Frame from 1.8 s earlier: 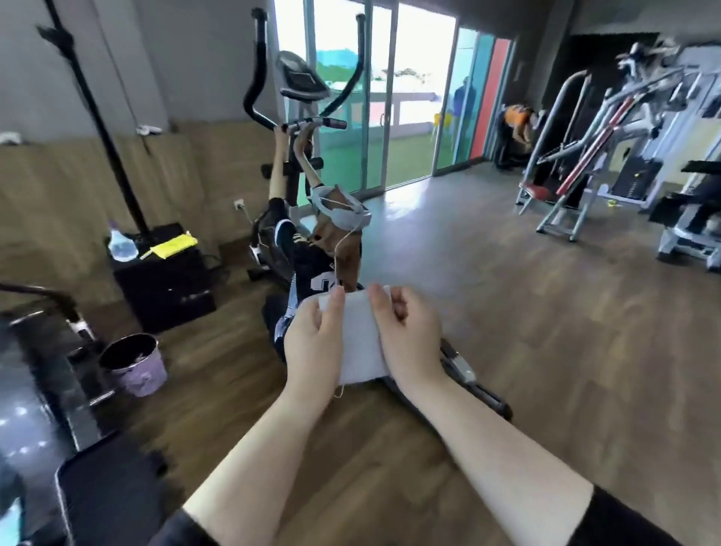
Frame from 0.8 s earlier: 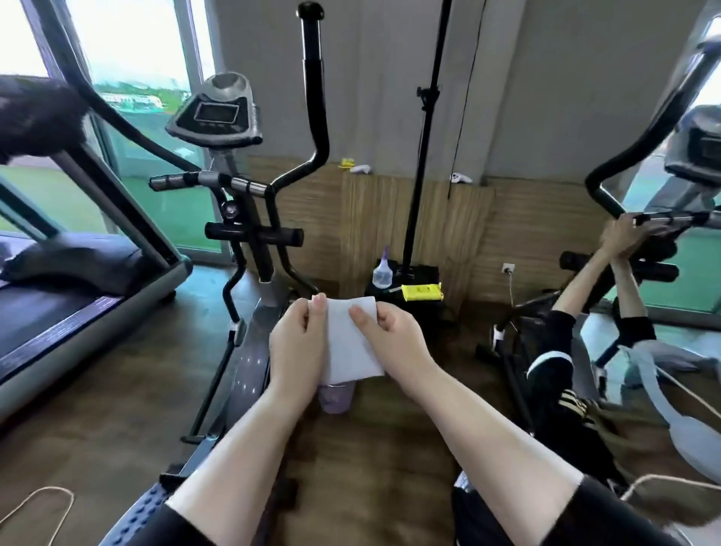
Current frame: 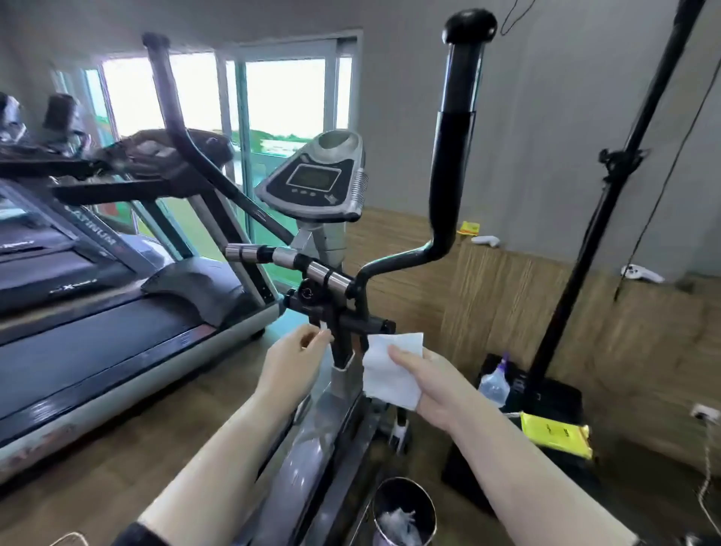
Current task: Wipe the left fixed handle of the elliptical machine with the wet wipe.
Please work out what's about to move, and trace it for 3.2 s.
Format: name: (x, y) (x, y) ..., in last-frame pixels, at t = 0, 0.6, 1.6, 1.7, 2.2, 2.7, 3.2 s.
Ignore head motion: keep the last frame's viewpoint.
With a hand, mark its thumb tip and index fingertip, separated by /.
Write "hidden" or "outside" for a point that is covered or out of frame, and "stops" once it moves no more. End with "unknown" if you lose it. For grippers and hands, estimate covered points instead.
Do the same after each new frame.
white wet wipe: (392, 368) (391, 301) (380, 264) (375, 265) (366, 266) (378, 264) (383, 263)
left hand: (326, 331)/(331, 344) (346, 272)/(349, 282) (361, 264)/(346, 276) (359, 262)/(343, 273) (357, 253)/(345, 267) stops
right hand: (387, 352)/(383, 352) (388, 289)/(380, 295) (384, 263)/(389, 258) (374, 267)/(387, 266) (368, 269)/(371, 262) (390, 267)/(386, 253) (393, 262)/(391, 253)

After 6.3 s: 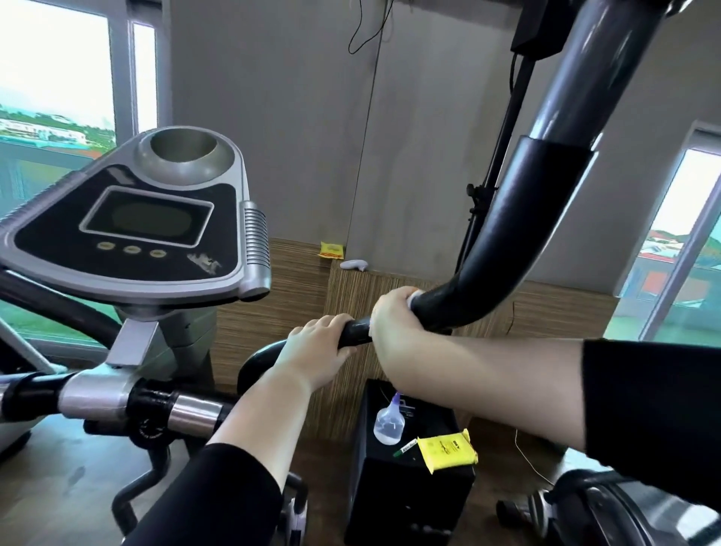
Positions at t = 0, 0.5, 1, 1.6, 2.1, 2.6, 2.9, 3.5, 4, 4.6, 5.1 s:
white wet wipe: hidden hidden (449, 291) (475, 239) (485, 226) (492, 214) (500, 188) (515, 184) (594, 11) (599, 26) outside
left hand: (356, 340)/(352, 314) (360, 344)/(354, 304) (403, 301)/(422, 293) (415, 281)/(428, 290) unknown

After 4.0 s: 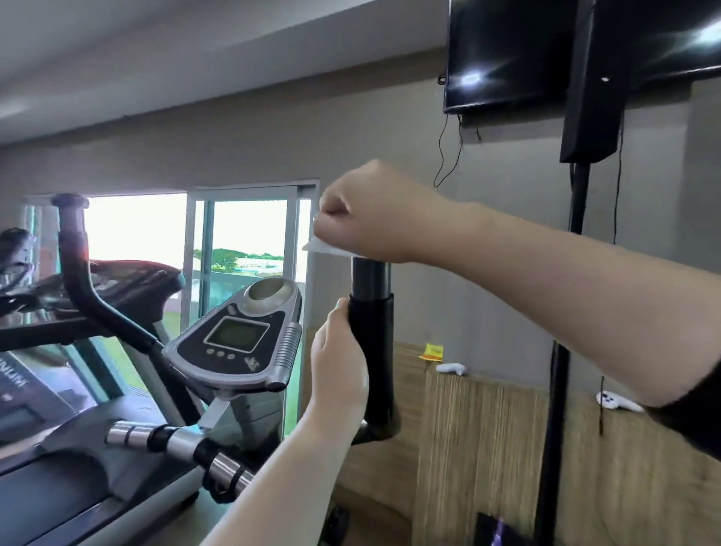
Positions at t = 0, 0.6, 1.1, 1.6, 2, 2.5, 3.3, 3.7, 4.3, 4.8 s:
white wet wipe: (330, 245) (358, 241) (386, 219) (374, 241) (378, 232) (380, 249) (371, 236) (377, 255) (412, 237) (376, 161)
left hand: (351, 298)/(380, 318) (345, 291)/(379, 318) (344, 301)/(370, 320) (338, 329)/(371, 324) (335, 327)/(368, 323) (339, 314)/(364, 331) (341, 327)/(355, 361) (341, 327)/(361, 349) (346, 325)/(375, 333) (350, 317)/(377, 302)
right hand: (323, 214)/(362, 221) (329, 203)/(360, 227) (403, 186)/(372, 198) (334, 265)/(345, 265) (332, 245)/(340, 250) (331, 263)/(332, 266) (343, 256)/(360, 250) (335, 281)/(332, 266) (372, 195)/(354, 261) (325, 162)/(342, 213)

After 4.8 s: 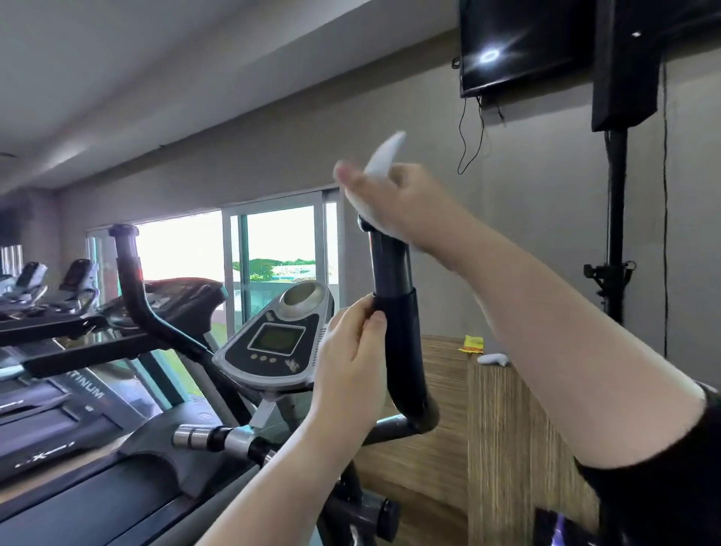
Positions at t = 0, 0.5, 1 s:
white wet wipe: (384, 161) (384, 188) (430, 295)
left hand: (375, 312)/(400, 296) (376, 303)/(401, 296) (339, 224)/(361, 200)
right hand: (336, 168)/(357, 214) (354, 198)/(339, 200) (444, 234)/(398, 280)

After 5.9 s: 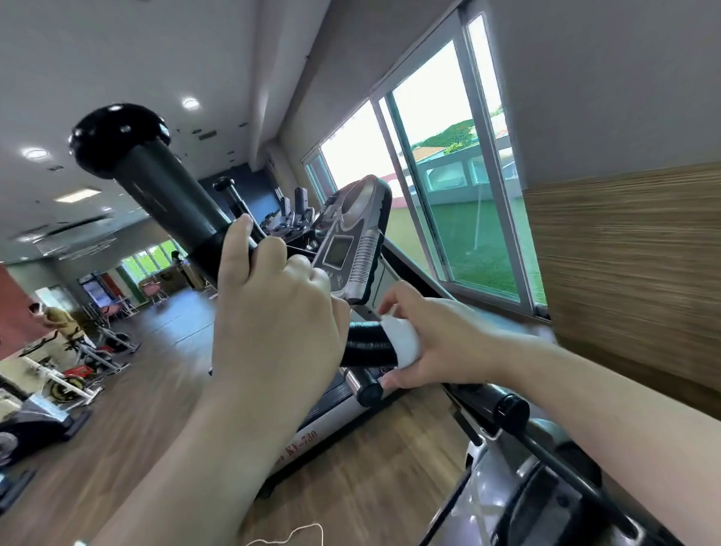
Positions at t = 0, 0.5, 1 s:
white wet wipe: (401, 341) (437, 338) (463, 335)
right hand: (379, 387)/(377, 314) (430, 384)/(420, 336) (466, 333)/(429, 321)

